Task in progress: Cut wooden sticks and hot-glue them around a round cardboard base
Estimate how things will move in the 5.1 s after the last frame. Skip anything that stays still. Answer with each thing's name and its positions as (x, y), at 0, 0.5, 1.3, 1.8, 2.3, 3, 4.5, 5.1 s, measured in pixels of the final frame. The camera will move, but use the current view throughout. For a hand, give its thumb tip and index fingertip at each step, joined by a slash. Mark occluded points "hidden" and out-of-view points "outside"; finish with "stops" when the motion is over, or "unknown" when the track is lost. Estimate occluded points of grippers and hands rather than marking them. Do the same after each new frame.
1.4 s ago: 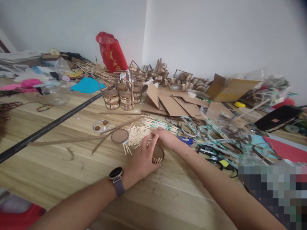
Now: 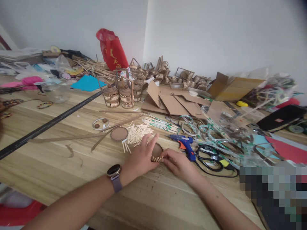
blue hot glue gun: (184, 141) (184, 141) (184, 141) (185, 141) (191, 151) (186, 160) (184, 162) (184, 163)
right hand: (162, 159)/(161, 162) (163, 158)/(160, 162) (179, 142)/(179, 146) (183, 145)/(191, 154) (185, 155)/(184, 159) (181, 167)/(183, 172) (180, 168)/(176, 168) (179, 167)/(174, 168)

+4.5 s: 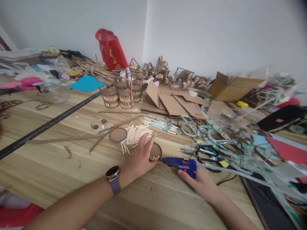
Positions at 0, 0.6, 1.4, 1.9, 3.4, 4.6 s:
blue hot glue gun: (182, 165) (183, 166) (184, 149) stops
right hand: (179, 169)/(175, 169) (178, 169)/(174, 169) (190, 154)/(188, 154) (152, 134)/(149, 136) (162, 160)/(161, 162) (162, 160)/(160, 163)

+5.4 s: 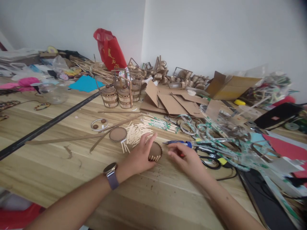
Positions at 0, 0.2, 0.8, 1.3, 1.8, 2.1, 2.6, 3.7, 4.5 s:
blue hot glue gun: (182, 144) (181, 145) (185, 142) (188, 160) (183, 166) (182, 165) (182, 165) (185, 160) (180, 146)
right hand: (168, 151)/(166, 149) (182, 149)/(185, 155) (189, 151)/(190, 149) (180, 166)/(180, 163) (177, 170)/(175, 169) (177, 170)/(175, 167) (176, 170)/(174, 166) (178, 163)/(176, 162) (162, 137)/(158, 138)

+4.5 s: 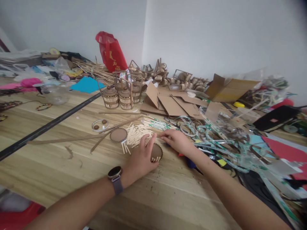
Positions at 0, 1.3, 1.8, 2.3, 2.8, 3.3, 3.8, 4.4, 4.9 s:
blue hot glue gun: (189, 160) (189, 160) (189, 160) (189, 160) (189, 160) (182, 147) (186, 144) (186, 163) (182, 167)
right hand: (162, 137)/(159, 139) (162, 159)/(162, 161) (162, 160)/(160, 162) (162, 159)/(160, 162) (176, 149)/(174, 149) (182, 152)/(184, 151) (186, 151)/(187, 152) (179, 169)/(176, 166) (176, 171)/(174, 168)

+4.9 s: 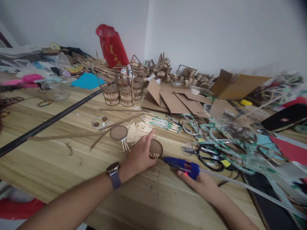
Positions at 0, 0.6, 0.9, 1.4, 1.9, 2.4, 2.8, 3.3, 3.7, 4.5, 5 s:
blue hot glue gun: (184, 167) (183, 167) (183, 167) (182, 167) (182, 167) (183, 167) (186, 162) (185, 147) stops
short wooden stick: hidden hidden hidden hidden hidden hidden hidden hidden hidden (167, 144) (160, 157)
right hand: (178, 171)/(175, 167) (177, 172)/(174, 168) (177, 171)/(174, 167) (177, 172)/(174, 167) (176, 172)/(174, 167) (176, 171)/(173, 167) (178, 165)/(176, 164) (192, 152)/(188, 152) (156, 129)/(153, 131) (167, 143)/(167, 146) (162, 158)/(160, 161)

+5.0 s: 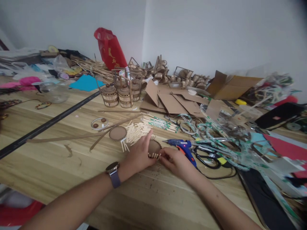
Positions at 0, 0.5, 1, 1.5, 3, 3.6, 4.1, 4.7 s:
blue hot glue gun: (182, 146) (182, 146) (182, 146) (182, 146) (182, 146) (186, 147) (183, 157) (182, 162)
left hand: (155, 157)/(153, 129) (154, 157)/(153, 130) (155, 162)/(155, 131) (147, 157)/(154, 132) (154, 162)/(154, 131) (153, 159)/(155, 132) stops
right hand: (160, 157)/(159, 160) (160, 156)/(158, 159) (161, 156)/(159, 159) (161, 156)/(159, 159) (182, 151)/(187, 152) (184, 155)/(184, 153) (178, 164)/(176, 161) (177, 165)/(174, 165)

